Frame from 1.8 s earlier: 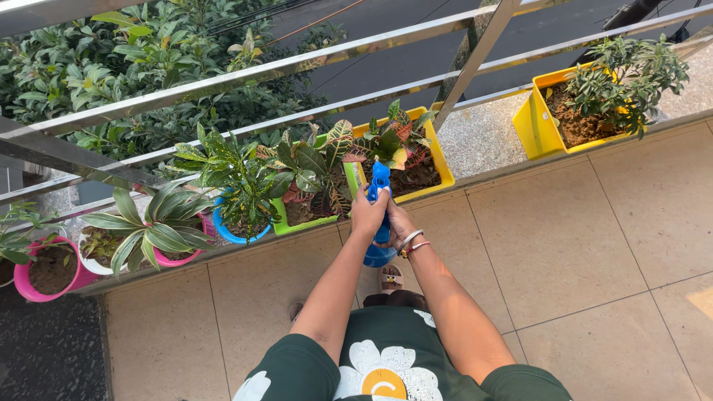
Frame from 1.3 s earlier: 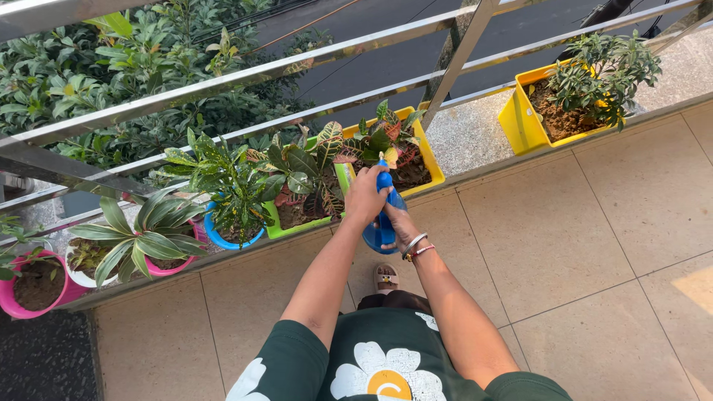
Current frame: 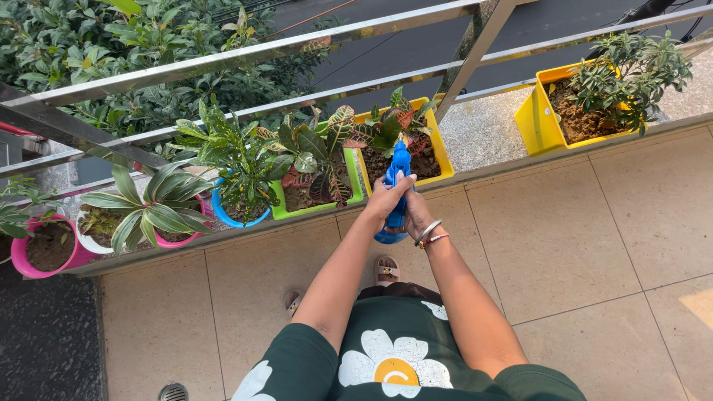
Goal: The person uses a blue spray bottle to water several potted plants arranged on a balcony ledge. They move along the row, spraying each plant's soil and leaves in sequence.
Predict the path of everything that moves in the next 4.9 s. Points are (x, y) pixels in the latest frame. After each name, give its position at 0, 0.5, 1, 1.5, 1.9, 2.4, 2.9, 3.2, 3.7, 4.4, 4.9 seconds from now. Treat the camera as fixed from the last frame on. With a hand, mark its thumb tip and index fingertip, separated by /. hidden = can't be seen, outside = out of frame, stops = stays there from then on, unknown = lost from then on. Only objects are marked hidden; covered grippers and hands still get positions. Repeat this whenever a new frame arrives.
blue spray bottle: (396, 198) (401, 192) (404, 192) (404, 191) (405, 193) (391, 205) (346, 224) (305, 234) (284, 235) (289, 224) (290, 216)
left hand: (413, 180)/(385, 179) (417, 178)/(392, 177) (416, 178)/(391, 176) (414, 175)/(390, 176) (414, 175)/(390, 176) (399, 189)/(378, 192) (352, 209)/(334, 208) (309, 224)/(296, 221) (288, 231)/(275, 224) (301, 222)/(287, 217) (302, 214)/(286, 208)
right hand: (403, 176)/(386, 190) (409, 171)/(392, 185) (406, 175)/(394, 185) (405, 171)/(394, 183) (406, 170)/(393, 182) (392, 185)/(380, 199) (342, 207)/(333, 219) (301, 224)/(294, 234) (280, 232)/(274, 242) (295, 220)/(288, 231) (292, 211)/(287, 221)

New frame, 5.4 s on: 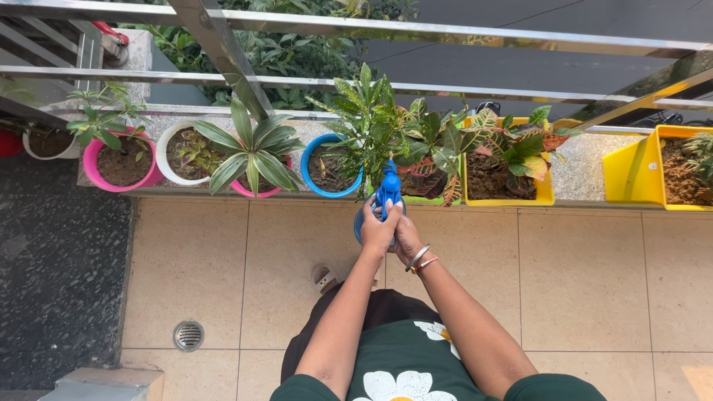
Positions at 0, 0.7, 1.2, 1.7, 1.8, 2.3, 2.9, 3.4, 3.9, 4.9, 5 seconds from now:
blue spray bottle: (383, 207) (327, 207) (269, 211) (262, 216) (260, 211) (258, 203) (252, 198) (237, 207) (192, 189) (140, 201) (140, 199)
left hand: (401, 207)/(373, 198) (341, 209)/(321, 196) (279, 213)/(266, 195) (278, 207)/(261, 191) (276, 201)/(260, 188) (276, 193)/(255, 179) (271, 189)/(247, 180) (251, 185)/(238, 177) (184, 178)/(188, 168) (174, 195)/(167, 177) (171, 193)/(168, 175)
right hand: (391, 205)/(378, 213) (331, 205)/(323, 214) (271, 211)/(268, 217) (269, 202)/(259, 212) (268, 197)/(258, 207) (266, 188)/(259, 199) (262, 186)/(251, 198) (243, 182)/(232, 190) (187, 177)/(190, 183) (181, 186)/(165, 190) (174, 185)/(165, 187)

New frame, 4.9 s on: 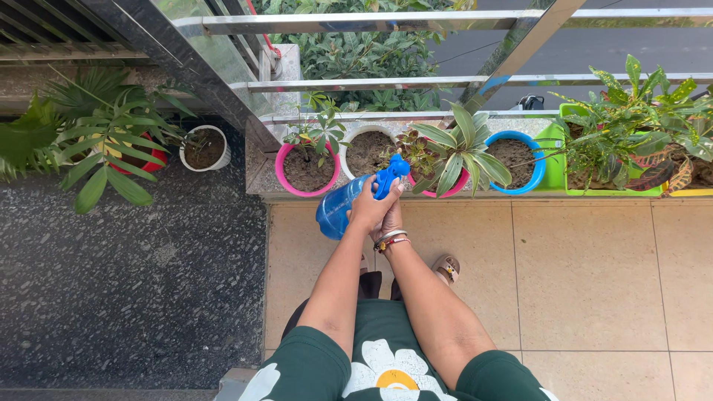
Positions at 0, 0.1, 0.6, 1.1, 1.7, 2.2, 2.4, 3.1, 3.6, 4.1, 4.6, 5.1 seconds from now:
blue spray bottle: (356, 200) (357, 198) (369, 195) (391, 207) (377, 201) (378, 210) (373, 218) (358, 210) (357, 208) (359, 210) (361, 220) (374, 213)
left hand: (400, 190)/(372, 177) (398, 189)/(371, 175) (397, 187)/(373, 175) (406, 197)/(386, 187) (394, 207)/(366, 190) (384, 221)/(363, 189) (379, 222)/(369, 195) (386, 210)/(357, 196) (375, 209)/(353, 196) (378, 213)/(354, 200) (371, 220)/(350, 185) (311, 166)/(285, 156)
right hand: (398, 183)/(377, 188) (394, 182)/(377, 185) (392, 181)/(378, 184) (401, 193)/(390, 205) (387, 200)/(379, 210) (400, 194)/(387, 202) (391, 204)/(382, 210) (376, 190)/(366, 191) (375, 192)/(370, 189) (379, 189)/(371, 188) (382, 204)/(371, 214) (402, 198)/(391, 210)

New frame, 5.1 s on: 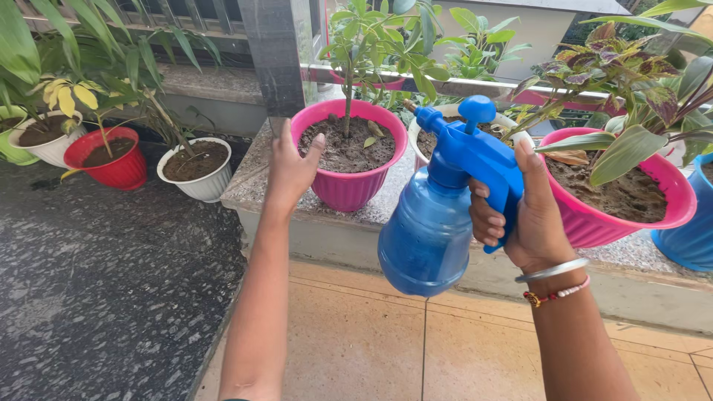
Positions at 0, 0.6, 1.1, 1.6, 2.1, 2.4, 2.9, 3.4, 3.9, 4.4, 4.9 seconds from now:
blue spray bottle: (440, 200) (420, 217) (427, 220) (414, 185) (377, 171) (354, 148) (291, 73) (239, 77) (201, 75) (178, 58) (202, 103)
left hand: (321, 135)/(283, 115) (329, 142)/(297, 116) (340, 156)/(315, 105) (426, 158)/(395, 147) (392, 135)/(354, 172) (365, 89)/(320, 161) (358, 14)/(305, 80) (305, 13)/(275, 89) (286, 15)/(255, 88) (299, 11)/(251, 82) (318, 67)/(266, 117)
right hand: (531, 142)/(487, 196) (468, 169)/(448, 207) (460, 173)/(445, 207) (446, 181)/(420, 191) (399, 176)/(371, 204) (376, 101)/(336, 158) (340, 38)/(297, 71) (299, 26)/(244, 67) (289, 26)/(235, 68) (297, 19)/(230, 33) (324, 68)/(262, 91)

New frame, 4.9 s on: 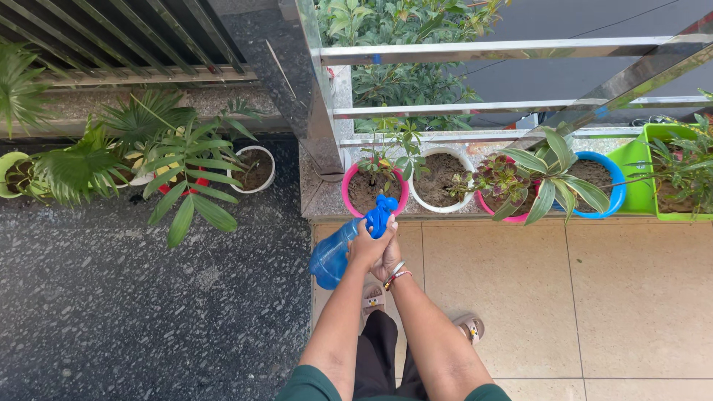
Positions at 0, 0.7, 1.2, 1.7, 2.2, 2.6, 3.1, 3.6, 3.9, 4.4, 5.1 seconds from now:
blue spray bottle: (351, 243) (353, 241) (370, 239) (415, 245) (447, 247) (460, 250) (489, 236) (527, 239) (528, 239) (519, 240) (463, 242)
left hand: (396, 227)/(362, 220) (400, 225)/(368, 217) (417, 227)/(387, 216) (467, 238)/(437, 227) (495, 233)/(457, 225) (502, 235)/(465, 230) (531, 229)/(487, 215) (565, 219)/(521, 210) (564, 226)/(521, 215) (546, 225)/(512, 221) (483, 223)/(458, 221)
right hand: (395, 219)/(371, 231) (397, 216)/(379, 226) (415, 218)/(394, 225) (465, 225)/(439, 231) (488, 224)/(467, 234) (498, 227)/(477, 234) (527, 218)/(502, 223) (562, 214)/(523, 217) (556, 217)/(524, 223) (545, 216)/(514, 223) (480, 214)/(457, 226)

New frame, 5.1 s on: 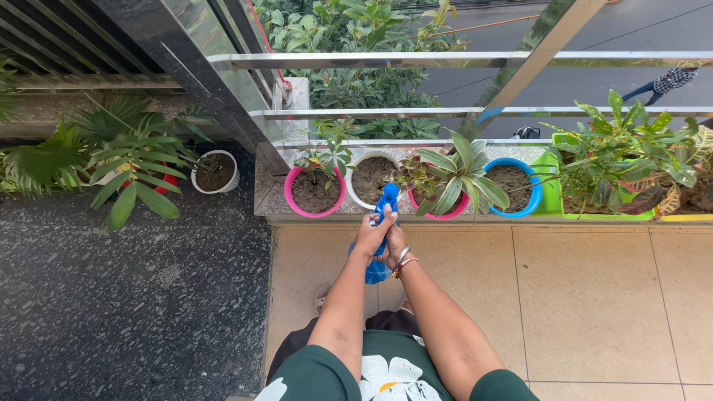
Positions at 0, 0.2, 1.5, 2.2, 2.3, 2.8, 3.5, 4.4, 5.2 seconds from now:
blue spray bottle: (379, 234) (373, 227) (350, 225) (316, 225) (309, 228) (311, 236) (311, 233) (342, 232) (386, 234)
left hand: (394, 216)/(380, 216) (387, 209)/(374, 210) (369, 215)/(359, 214) (330, 216)/(321, 215) (326, 217)/(318, 217) (319, 223)/(313, 223) (321, 220)/(316, 219) (357, 219)/(349, 216) (401, 220)/(388, 218)
right hand: (390, 207)/(375, 219) (380, 202)/(368, 213) (371, 207)/(355, 218) (326, 207)/(315, 220) (322, 207)/(310, 221) (312, 214)/(305, 229) (317, 212)/(308, 226) (353, 209)/(341, 219) (394, 213)/(383, 221)

